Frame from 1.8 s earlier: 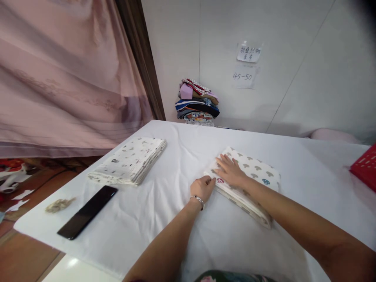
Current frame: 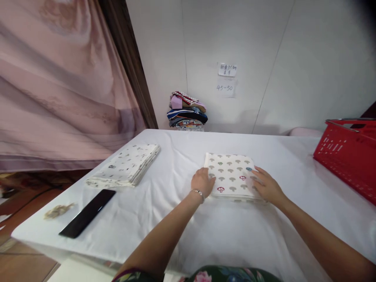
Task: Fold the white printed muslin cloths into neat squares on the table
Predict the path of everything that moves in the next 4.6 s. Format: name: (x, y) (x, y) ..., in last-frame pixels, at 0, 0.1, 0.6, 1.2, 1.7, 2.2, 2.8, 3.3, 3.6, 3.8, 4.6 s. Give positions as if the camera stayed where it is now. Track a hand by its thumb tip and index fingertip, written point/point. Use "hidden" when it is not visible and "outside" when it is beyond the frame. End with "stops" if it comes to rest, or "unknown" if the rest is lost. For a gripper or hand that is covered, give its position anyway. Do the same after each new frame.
white mushroom-print muslin cloth: (231, 175) (232, 176) (231, 176) (229, 175) (229, 175) (232, 176) (232, 175) (232, 172) (235, 169) (242, 166) (231, 186)
left hand: (215, 178)/(210, 171) (222, 177)/(215, 166) (221, 178)/(214, 168) (222, 168)/(214, 159) (219, 169)/(215, 160) (213, 198)/(215, 184) (214, 201)/(222, 187) (219, 196)/(225, 182) (210, 180)/(217, 166) (206, 166)/(210, 148) (210, 164)/(202, 157)
right hand: (254, 180)/(250, 171) (243, 177)/(240, 168) (246, 173)/(247, 167) (231, 163)/(233, 156) (237, 167)/(238, 161) (263, 205)/(256, 189) (267, 198)/(250, 187) (268, 184)/(256, 172) (271, 175)/(263, 161) (279, 164)/(278, 147) (243, 166)/(245, 159)

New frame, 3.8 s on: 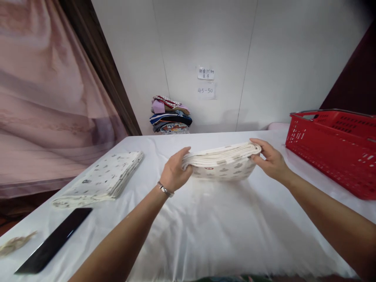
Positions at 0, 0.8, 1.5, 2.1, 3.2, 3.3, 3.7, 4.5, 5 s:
white mushroom-print muslin cloth: (221, 161) (218, 183) stops
left hand: (188, 166)/(190, 148) (196, 165)/(188, 159) (190, 187)/(184, 181) (188, 192)/(187, 194) (191, 191)/(190, 187) (198, 200)/(197, 192) (193, 204)/(202, 197) (211, 196)/(208, 182) (208, 172)/(200, 162)
right hand: (252, 155)/(250, 139) (227, 162)/(228, 155) (212, 190)/(207, 185) (196, 202)/(195, 202) (248, 202)/(239, 192) (253, 201)/(245, 190) (252, 199)/(243, 189) (219, 203)/(213, 187) (218, 211)/(211, 193)

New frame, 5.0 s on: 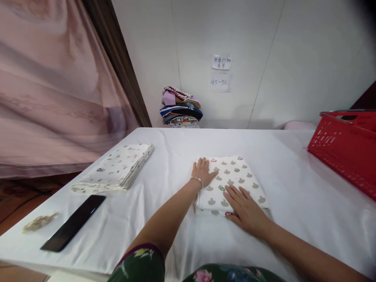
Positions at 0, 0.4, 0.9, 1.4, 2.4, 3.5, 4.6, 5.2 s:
white mushroom-print muslin cloth: (228, 183) (226, 185) (227, 186) (227, 186) (231, 180) (232, 117) (221, 165) (220, 165)
left hand: (219, 172)/(211, 161) (217, 172)/(209, 161) (216, 173)/(209, 161) (205, 163)/(194, 158) (201, 168)/(195, 152) (193, 131)/(195, 108) (201, 176)/(205, 174) (200, 178)/(204, 177)
right hand: (229, 215)/(223, 196) (226, 176)/(223, 163) (227, 168)/(227, 158) (240, 159)/(245, 156) (252, 157)/(252, 137) (261, 126)/(267, 104) (246, 176)/(241, 174) (245, 178)/(239, 177)

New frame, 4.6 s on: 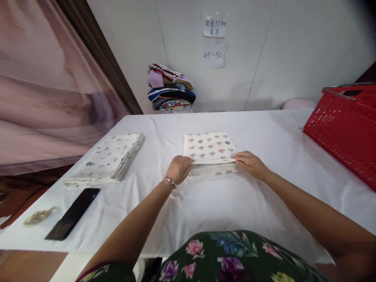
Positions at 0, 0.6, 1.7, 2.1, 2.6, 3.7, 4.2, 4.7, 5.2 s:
left hand: (192, 164)/(195, 162) (191, 166)/(195, 164) (190, 170)/(199, 166) (190, 172)/(199, 166) (191, 172)/(199, 166) (188, 169)/(196, 165) (197, 169)/(203, 164) (201, 166)/(203, 163) (204, 167)/(209, 161)
right hand: (237, 162)/(232, 160) (236, 163)/(230, 162) (210, 150)/(208, 142) (199, 141)/(198, 135) (191, 139)/(193, 136) (227, 151)/(223, 147) (238, 165)/(232, 161) (243, 164)/(238, 161) (243, 164)/(242, 164)

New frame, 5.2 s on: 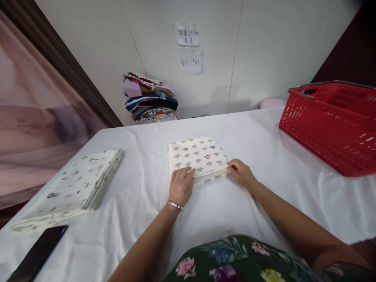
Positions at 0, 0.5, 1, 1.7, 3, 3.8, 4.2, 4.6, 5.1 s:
left hand: (192, 178)/(196, 171) (213, 170)/(218, 169) (222, 170)/(222, 168) (225, 171)/(224, 170) (210, 177)/(209, 175) (210, 174)/(210, 173) (210, 175)/(212, 174) (200, 174)/(206, 167) (194, 174)/(201, 170)
right hand: (231, 168)/(230, 168) (231, 167)/(229, 167) (233, 168)/(228, 166) (230, 174)/(226, 167) (228, 172)/(221, 169) (224, 172)/(217, 172) (221, 170)/(216, 169) (219, 172)/(215, 176) (219, 175)/(215, 176)

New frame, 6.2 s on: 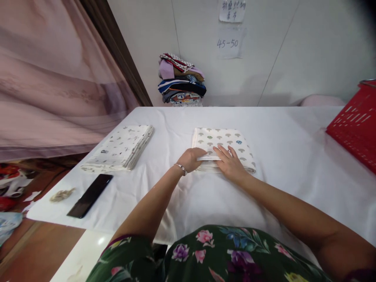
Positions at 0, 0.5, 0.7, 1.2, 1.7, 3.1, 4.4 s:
left hand: (202, 159)/(208, 155) (195, 160)/(206, 155) (197, 162)/(206, 159) (195, 163)/(204, 160) (192, 165)/(203, 160) (198, 163)/(207, 160) (199, 139)/(195, 140)
right hand: (218, 162)/(215, 164) (210, 165)/(209, 166) (209, 166)/(209, 168) (248, 173)/(238, 168) (251, 174)/(242, 168) (242, 167)/(237, 167) (220, 173)/(215, 159)

